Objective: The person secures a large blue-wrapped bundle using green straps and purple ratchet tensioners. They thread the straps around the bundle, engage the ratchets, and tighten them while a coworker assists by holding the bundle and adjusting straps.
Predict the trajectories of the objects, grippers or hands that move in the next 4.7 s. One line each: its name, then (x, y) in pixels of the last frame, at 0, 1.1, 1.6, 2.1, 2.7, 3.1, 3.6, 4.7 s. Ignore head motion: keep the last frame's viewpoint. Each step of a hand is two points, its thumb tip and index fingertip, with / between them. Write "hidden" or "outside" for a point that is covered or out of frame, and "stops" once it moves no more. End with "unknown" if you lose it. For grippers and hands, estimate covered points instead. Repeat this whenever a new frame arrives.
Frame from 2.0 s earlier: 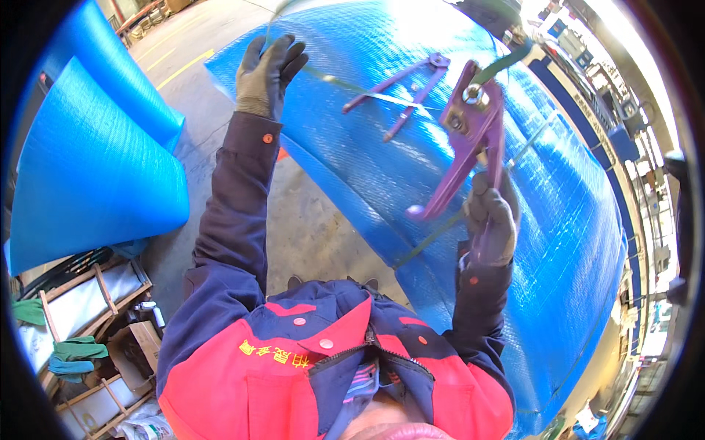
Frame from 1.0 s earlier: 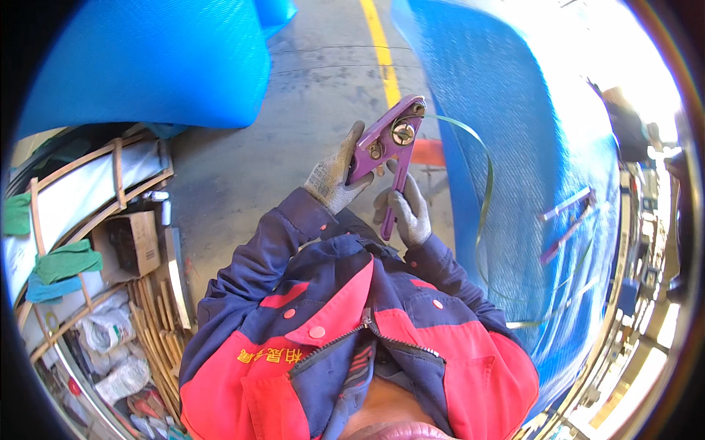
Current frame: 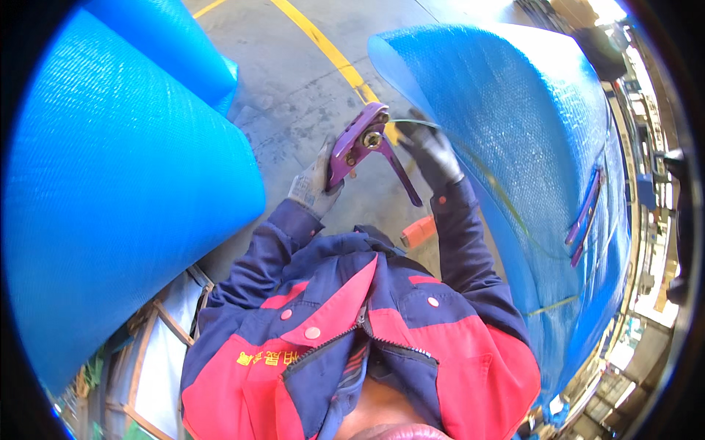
purple ratchet strap tensioner: (361, 141) (511, 142) (584, 152) (573, 159) (583, 152) stops
green plastic strap: (468, 154) (603, 304) (526, 431) (563, 367) (592, 163) (429, 57) (370, 60) (362, 178)
left hand: (337, 179)/(328, 134) (472, 148)/(490, 128) (584, 157)/(577, 158) (568, 162)/(562, 158) (561, 87)/(555, 111) (419, 10)/(422, 17) (352, 72)/(353, 73) (377, 131)/(378, 136)
right hand: (408, 133)/(408, 110) (609, 281)/(607, 262) (509, 433)/(510, 423) (607, 362)/(607, 367) (605, 169)/(620, 157) (443, 78)/(436, 82) (356, 87)/(356, 87) (368, 203)/(379, 186)

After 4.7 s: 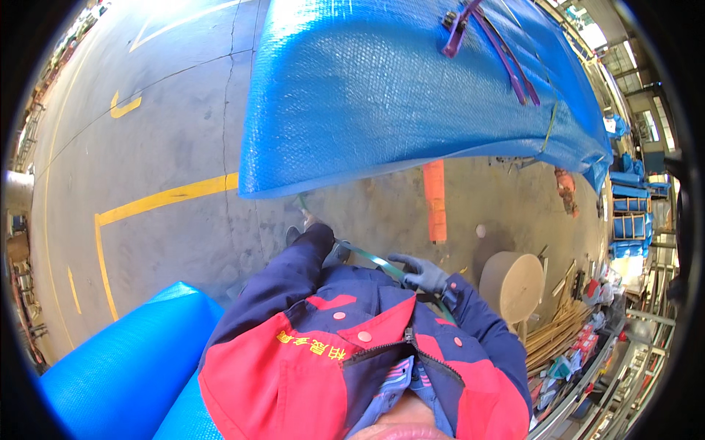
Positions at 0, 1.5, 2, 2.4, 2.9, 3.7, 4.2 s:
green plastic strap: (369, 256) (393, 183) (376, 152) (397, 170) (386, 186) (406, 149) (401, 168)
left hand: (321, 207)/(325, 206) (326, 147)/(345, 127) (317, 146)/(330, 141) (385, 145)/(403, 140) (423, 138)/(432, 141) (303, 158)/(314, 147) (277, 159)/(282, 152)
right hand: (405, 280)/(391, 258) (356, 181)/(350, 190) (345, 161)/(339, 177) (346, 182)/(338, 186) (331, 183)/(322, 189) (349, 159)/(337, 164) (347, 186)/(346, 187)

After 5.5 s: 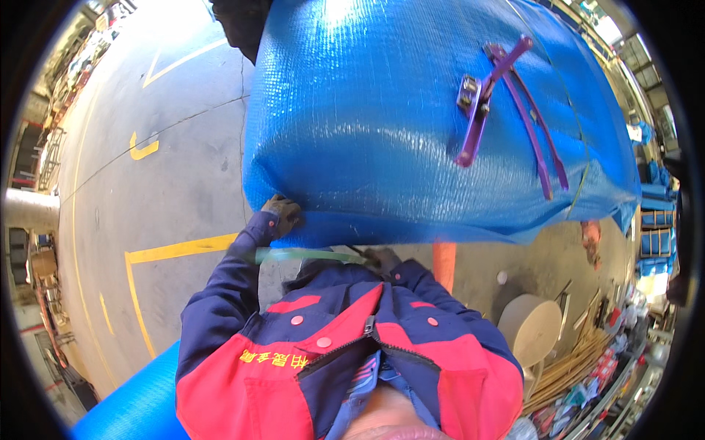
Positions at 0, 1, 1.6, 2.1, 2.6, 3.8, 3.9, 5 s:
green plastic strap: (319, 255) (351, 197) (340, 112) (347, 93) (363, 87) (432, 109) (432, 109) (426, 115)
left hand: (299, 222)/(300, 219) (302, 226)/(302, 223) (302, 223)/(302, 222) (275, 91)/(249, 69) (345, 83)/(329, 54) (388, 67)/(360, 44) (389, 70)/(362, 45) (341, 116)/(321, 96)
right hand: (359, 259)/(360, 255) (327, 254)/(322, 270) (334, 85)/(320, 101) (338, 72)/(332, 86) (359, 66)/(350, 76) (435, 79)/(418, 88) (434, 79)/(417, 89) (432, 73)/(417, 83)

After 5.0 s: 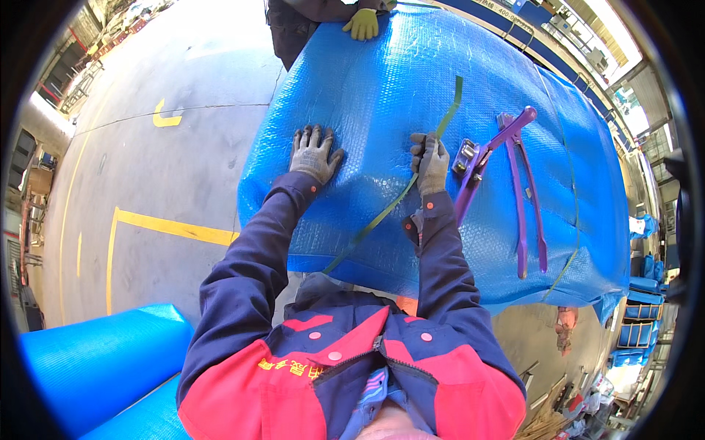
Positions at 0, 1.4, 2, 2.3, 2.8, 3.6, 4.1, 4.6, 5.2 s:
green plastic strap: (419, 170) (327, 176) (305, 174) (294, 213) (279, 226) (281, 187) (324, 99) (336, 98) (331, 105)
left hand: (341, 151)/(329, 128) (313, 266)/(318, 268) (292, 287)/(294, 284) (280, 299)/(286, 298) (284, 265)/(289, 260) (272, 229)/(281, 230) (325, 102)/(330, 104) (333, 111)/(339, 111) (331, 108)/(336, 110)
right hand: (436, 131)/(418, 138) (330, 106)/(313, 120) (299, 145)/(279, 165) (301, 219)/(293, 215) (317, 287)/(315, 277) (320, 269)/(320, 264) (336, 142)/(347, 127) (352, 50)/(352, 56) (457, 60)/(479, 60)

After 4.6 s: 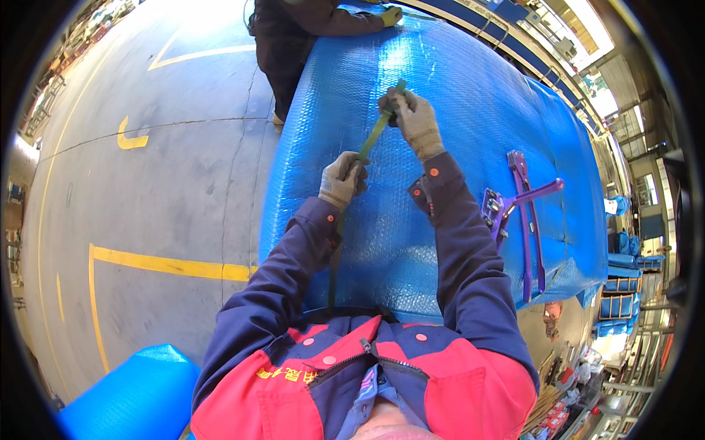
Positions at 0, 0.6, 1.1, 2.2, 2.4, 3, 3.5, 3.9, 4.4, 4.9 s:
purple ratchet strap tensioner: (498, 214) (498, 214) (493, 225) (370, 163) (368, 162) (365, 163) (365, 161) (363, 161) (359, 157) (361, 165)
green plastic strap: (366, 148) (355, 152) (354, 147) (343, 139) (342, 138) (338, 135) (338, 147) (343, 218) (342, 221) (338, 221)
left hand: (361, 162)/(366, 161) (356, 156)/(360, 157) (354, 158)/(357, 157) (346, 147)/(344, 141) (345, 147)/(341, 138) (336, 145)/(335, 132) (338, 149)/(341, 139) (348, 173)/(337, 154) (349, 168)/(342, 157) (346, 179)/(342, 165)
right hand: (390, 94)/(385, 97) (493, 112)/(508, 108) (497, 226)/(490, 240) (369, 170)/(368, 168) (366, 170)/(366, 168) (361, 173)/(362, 168) (360, 173)/(362, 167) (358, 170)/(362, 166) (359, 156)/(356, 164) (392, 164)/(399, 142)

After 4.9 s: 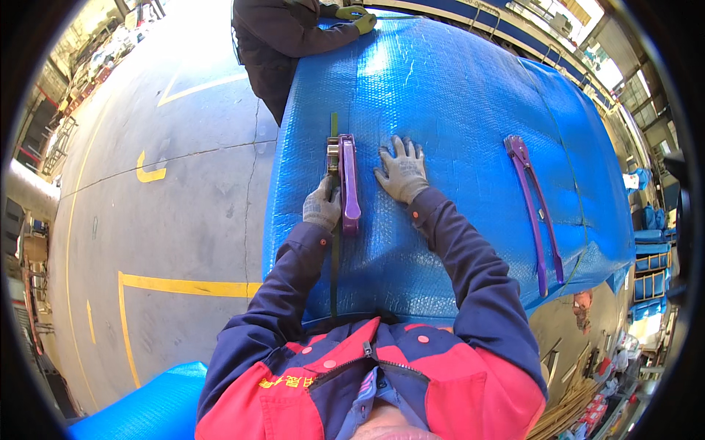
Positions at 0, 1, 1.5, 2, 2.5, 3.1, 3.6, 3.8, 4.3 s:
green plastic strap: (335, 231) (338, 237) (328, 250) (329, 258) (402, 35) (369, 243) (362, 236) (377, 242) (334, 150)
left hand: (337, 190)/(333, 177) (343, 184)/(343, 172) (334, 186)/(331, 170) (334, 188)/(333, 173) (345, 190)/(342, 177) (347, 178)/(343, 168) (360, 114)/(370, 121) (355, 134)/(360, 136) (331, 157)/(335, 156)
right hand: (378, 169)/(384, 146) (373, 154)/(383, 136) (367, 155)/(379, 138) (390, 108)/(415, 86) (370, 51)/(379, 11) (345, 282)/(332, 272) (406, 310)/(367, 313) (458, 305)/(430, 296) (419, 260)/(424, 226)

